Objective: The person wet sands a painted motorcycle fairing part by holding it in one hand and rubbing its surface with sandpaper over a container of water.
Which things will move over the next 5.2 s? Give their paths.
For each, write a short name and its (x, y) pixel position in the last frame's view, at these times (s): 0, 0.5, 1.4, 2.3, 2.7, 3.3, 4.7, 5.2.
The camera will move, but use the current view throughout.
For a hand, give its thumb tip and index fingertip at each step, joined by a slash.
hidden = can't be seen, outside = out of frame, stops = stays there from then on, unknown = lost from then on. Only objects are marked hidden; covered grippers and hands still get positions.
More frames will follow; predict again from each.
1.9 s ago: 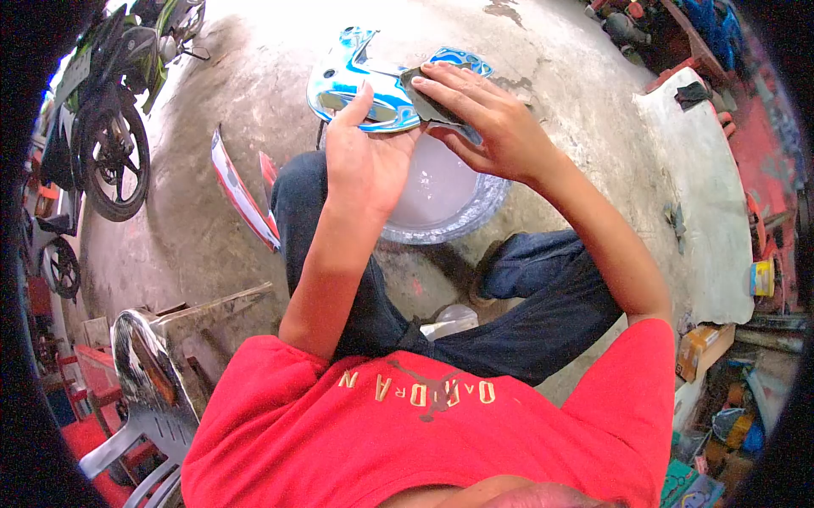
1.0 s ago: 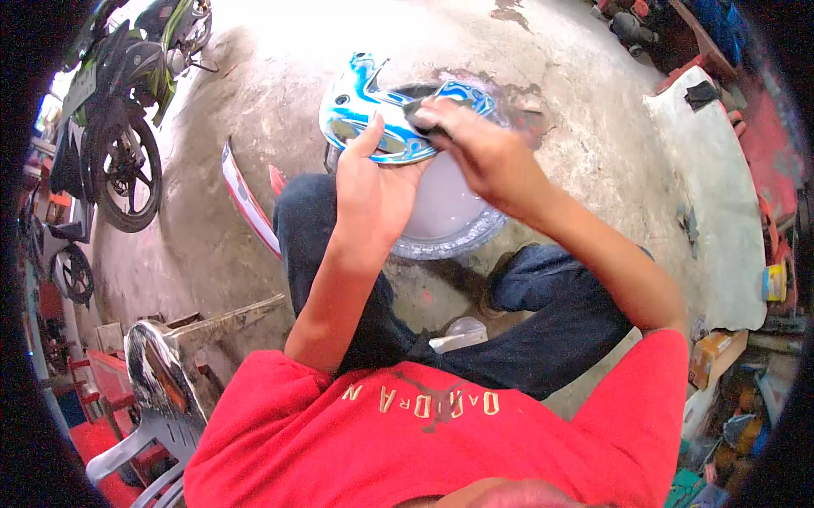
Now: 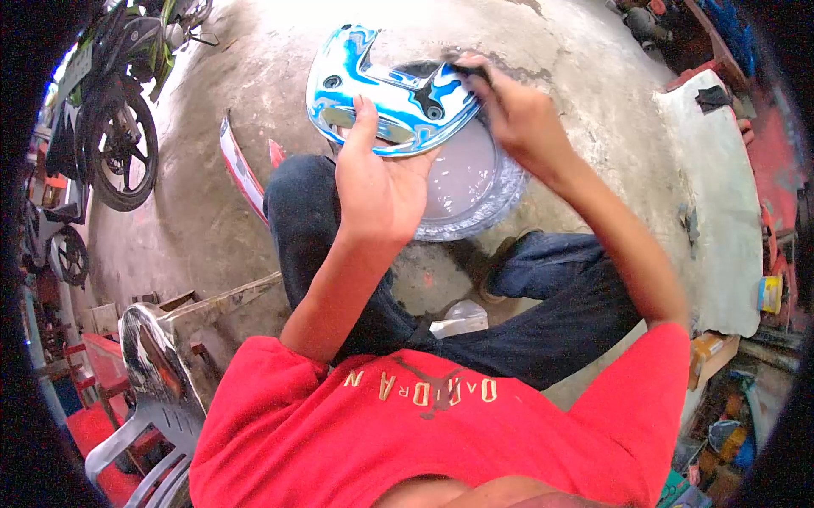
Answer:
dark sandpaper piece: (471, 74) (418, 123) (418, 127) (459, 83) (456, 95) (435, 107) (443, 103) (420, 127)
left hand: (353, 96)/(385, 74) (368, 96)/(407, 78) (359, 99)/(394, 76) (350, 92)/(390, 72) (356, 91)/(393, 72) (362, 96)/(398, 74) (366, 96)/(403, 76) (350, 95)/(394, 76)
right hand: (474, 105)/(460, 73) (446, 149)/(419, 122) (444, 159)/(412, 129) (480, 112)/(451, 83) (467, 123)/(441, 95) (461, 131)/(430, 101) (468, 128)/(443, 98) (457, 155)/(425, 132)

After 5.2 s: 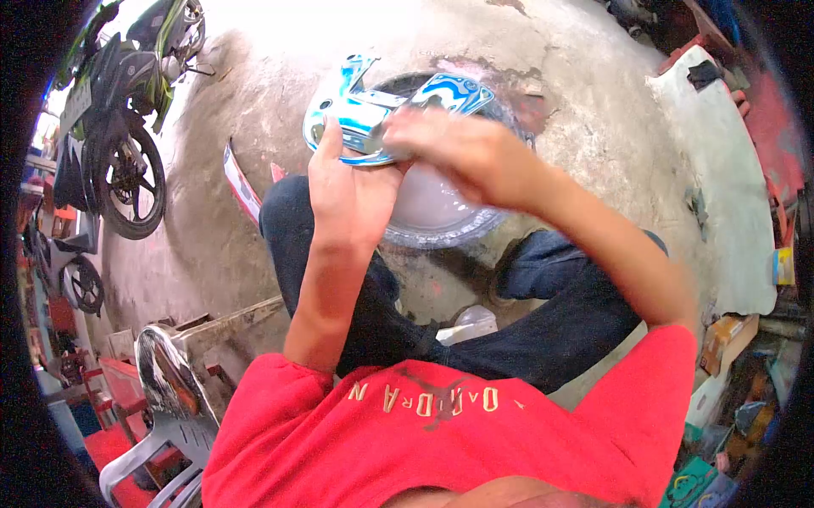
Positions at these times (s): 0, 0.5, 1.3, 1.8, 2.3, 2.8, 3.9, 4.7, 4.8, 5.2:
dark sandpaper piece: (392, 133) (458, 85) (388, 156) (409, 113) (448, 76) (398, 114) (430, 90) (384, 140) (440, 79) (422, 94)
left hand: (327, 112)/(368, 89) (325, 111)/(372, 85) (315, 115)/(361, 90) (320, 112)/(365, 86) (328, 112)/(368, 86) (314, 111)/(344, 85) (321, 111)/(354, 85) stops
right hand: (432, 156)/(396, 137) (458, 107)/(442, 88) (430, 169)/(391, 151) (437, 137)/(409, 114) (454, 100)/(434, 80) (437, 135)/(404, 113) (446, 108)/(420, 84) (427, 148)/(391, 132) (455, 97)/(433, 71) (449, 111)/(420, 89)

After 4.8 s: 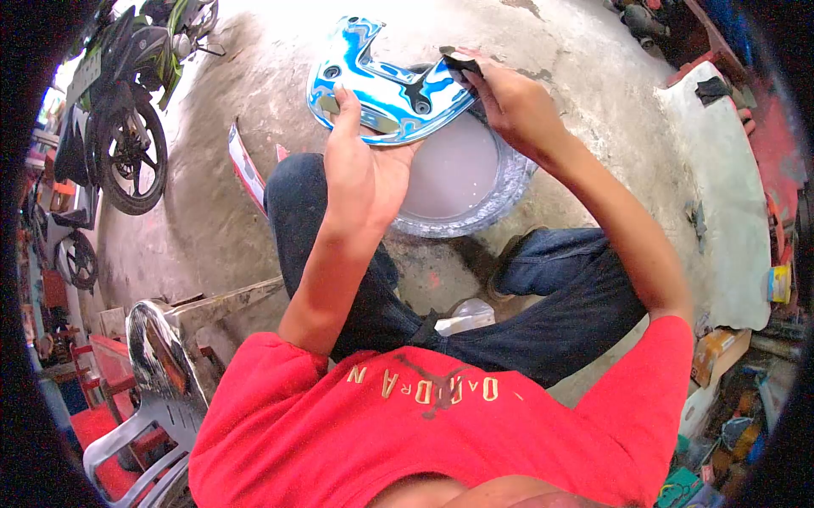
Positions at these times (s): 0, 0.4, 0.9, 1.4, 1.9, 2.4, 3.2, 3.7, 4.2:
dark sandpaper piece: (462, 66) (445, 77) (431, 85) (419, 96) (443, 72) (411, 110) (435, 74) (452, 70) (525, 71)
right hand: (474, 84)/(456, 58) (469, 96)/(444, 72) (465, 106)/(434, 82) (455, 123)/(424, 98) (468, 92)/(441, 70) (450, 128)/(412, 108) (463, 98)/(437, 75) (472, 93)/(451, 67) (522, 77)/(527, 79)

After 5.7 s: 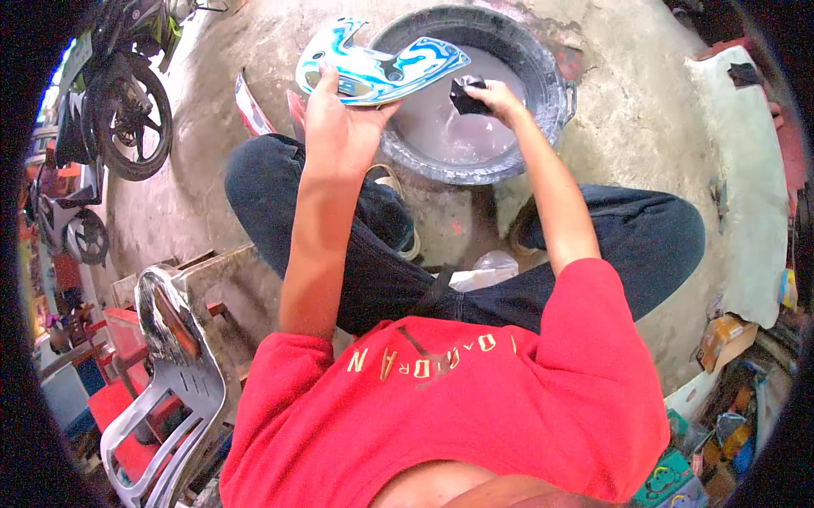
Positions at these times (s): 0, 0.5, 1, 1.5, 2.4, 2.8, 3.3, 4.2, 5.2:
blue and white fairing part: (370, 71) (433, 84) (459, 88) (463, 78) (462, 75) (459, 81) (466, 85) (471, 84) (455, 72)
dark sandpaper piece: (469, 97) outside (435, 23) (450, 13) (490, 11) (442, 33) (488, 17) (486, 9) (472, 18)
left hand: (326, 63)/(357, 49) (403, 50)/(425, 42) (445, 72)/(456, 66) (422, 43)/(458, 50) (395, 30)/(449, 31) (392, 33)/(443, 31) (416, 39)/(459, 42) (441, 59)/(455, 46) (406, 41)/(451, 31)
right hand: (464, 88)/(461, 90) (460, 1)/outside (458, 46)/(431, 23) (469, 42)/(453, 17) (491, 29)/(479, 10) (459, 63)/(442, 33) (490, 30)/(484, 19) (487, 24)/(474, 4) (489, 48)/(468, 21)

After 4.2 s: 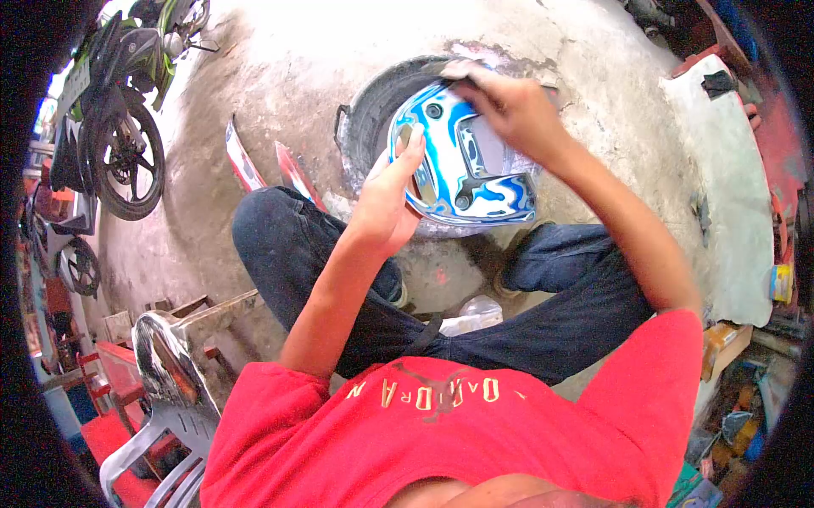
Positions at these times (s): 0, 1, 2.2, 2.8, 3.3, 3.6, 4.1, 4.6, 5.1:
blue and white fairing part: (446, 157) (431, 147) (370, 119) stops
dark sandpaper piece: (459, 79) (448, 85) (435, 85) (400, 129) (395, 140) (410, 128) (435, 87) (398, 155) (431, 94)
left hand: (418, 137)/(432, 118) (385, 120)/(427, 105) (328, 118)/(348, 92) (351, 124)/(360, 96) (347, 122)/(360, 99) (344, 121)/(355, 96) (346, 123)/(354, 98) (351, 128)/(359, 102) (342, 124)/(353, 99)
right hand: (461, 95)/(449, 74) (463, 115)/(444, 89) (470, 105)/(440, 85) (442, 140)/(410, 120) (440, 158)/(405, 136) (452, 142)/(419, 120) (468, 110)/(439, 85) (443, 159)/(399, 138) (464, 115)/(431, 91)

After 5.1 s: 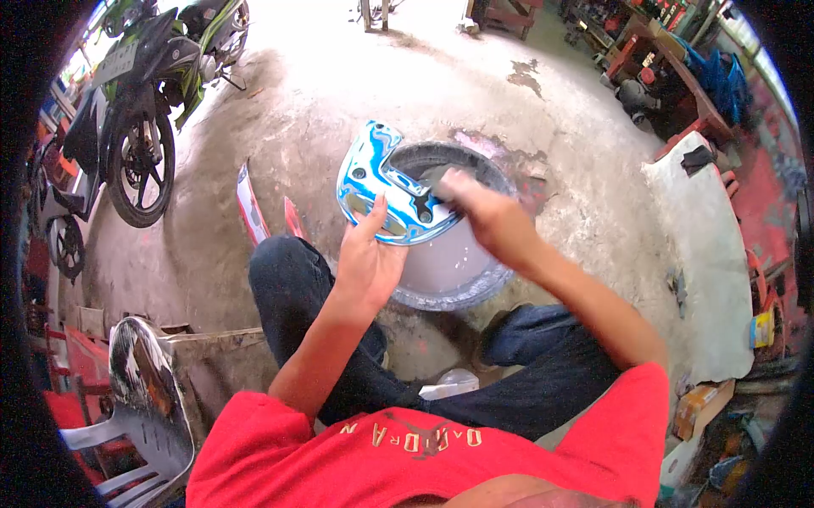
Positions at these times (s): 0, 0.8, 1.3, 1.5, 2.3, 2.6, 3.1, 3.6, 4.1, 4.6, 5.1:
blue and white fairing part: (396, 194) (397, 197) (404, 203) (405, 204) (410, 202) (402, 200) (400, 201) (401, 201) (403, 197) (402, 199) (411, 190)
dark sandpaper piece: (443, 183) (414, 220) (443, 203) (451, 193) (423, 232) (422, 228) (460, 176) (418, 229) (423, 218) (435, 192) (448, 180)
left hand: (374, 196)/(383, 177) (380, 202)/(389, 183) (387, 201)/(398, 182) (388, 202)/(397, 182) (389, 205)/(405, 187) (384, 200)/(393, 179) (376, 200)/(383, 176) (381, 207)/(392, 185) (386, 201)/(399, 183) (383, 197)/(397, 178) (392, 182)/(405, 165)
right hand: (466, 203)/(444, 180) (457, 239)/(428, 217) (475, 224)/(449, 200) (476, 214)/(455, 189) (451, 249)/(419, 228) (454, 245)/(421, 222) (483, 201)/(461, 175) (451, 246)/(422, 224) (448, 240)/(423, 212) (452, 219)/(441, 187) (472, 206)/(453, 181)

